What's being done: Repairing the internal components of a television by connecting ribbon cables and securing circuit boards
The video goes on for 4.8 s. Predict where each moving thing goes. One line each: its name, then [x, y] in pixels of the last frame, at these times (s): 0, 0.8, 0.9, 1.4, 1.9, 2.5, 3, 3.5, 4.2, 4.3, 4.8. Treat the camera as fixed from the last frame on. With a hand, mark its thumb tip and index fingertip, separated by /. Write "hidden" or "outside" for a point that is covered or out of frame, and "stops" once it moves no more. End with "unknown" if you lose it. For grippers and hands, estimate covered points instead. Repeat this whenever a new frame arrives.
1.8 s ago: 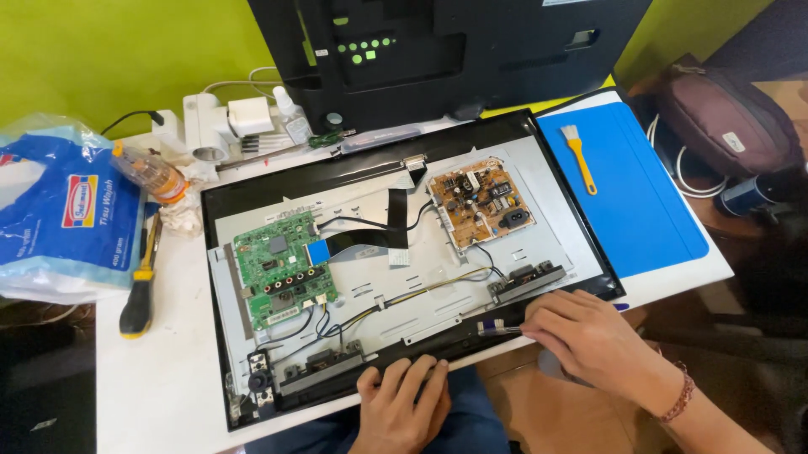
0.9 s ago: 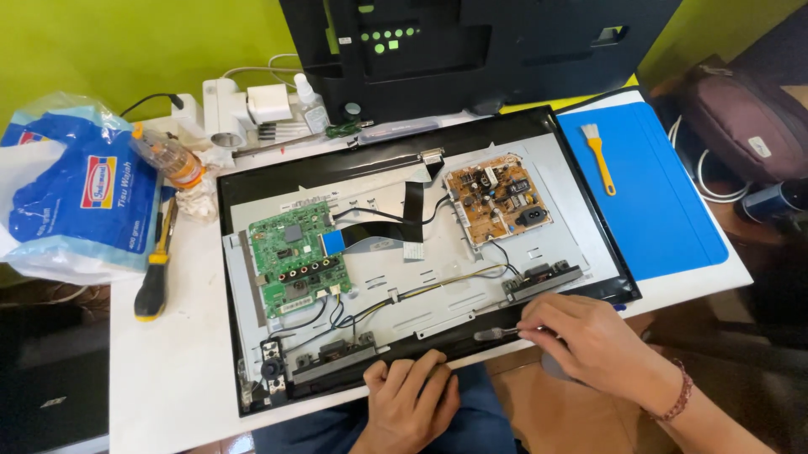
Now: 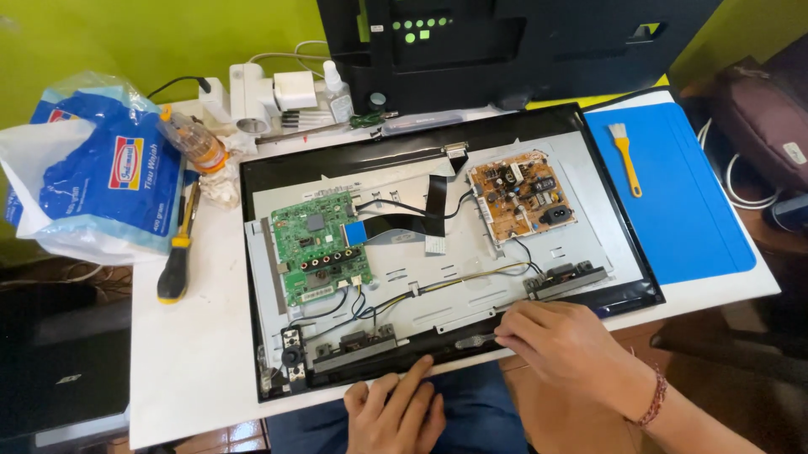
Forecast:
blue and clear toothbrush: [490, 338] [467, 343] [462, 347] [457, 345] [455, 350] [444, 349] [427, 358] [425, 360] [403, 368] [399, 376] [368, 373]
left hand: [441, 390]/[431, 390] [418, 395]/[407, 394] [415, 396]/[404, 395] [408, 394]/[397, 401] [408, 397]/[397, 404] [391, 393]/[381, 398] [374, 400]/[364, 402] [373, 406]/[362, 412] [358, 406]/[348, 415] [354, 408]/[345, 418] [338, 409]/[330, 421]
right hand: [498, 334]/[510, 339] [472, 338]/[489, 342] [468, 342]/[479, 347] [468, 333]/[477, 339] [492, 341]/[482, 350] [447, 346]/[469, 344] [428, 350]/[445, 353] [426, 354]/[445, 353] [404, 368]/[423, 363] [397, 374]/[419, 368] [363, 379]/[381, 377]

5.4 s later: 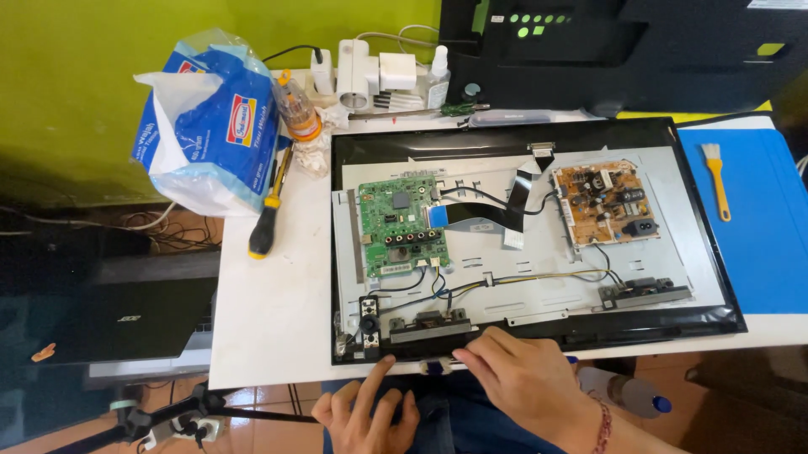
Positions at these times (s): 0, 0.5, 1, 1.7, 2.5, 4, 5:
blue and clear toothbrush: [452, 364] [609, 257] [769, 212] [788, 198] [779, 233] stops
TV panel with metal back and circuit boards: [510, 252] [510, 252] [510, 252] [510, 252] [510, 252] [523, 252] [529, 258]
left hand: [407, 385]/[396, 401] [590, 347]/[583, 337] [713, 291]/[693, 235] [598, 222]/[590, 168] [312, 209]/[321, 195] [339, 191]/[327, 183] [362, 206]/[357, 190]
right hand: [459, 356]/[478, 363] [625, 280]/[617, 252] [763, 229]/[761, 215] [728, 209]/[725, 198] [643, 186]/[653, 191] [670, 193]/[663, 191] [686, 203]/[675, 205]

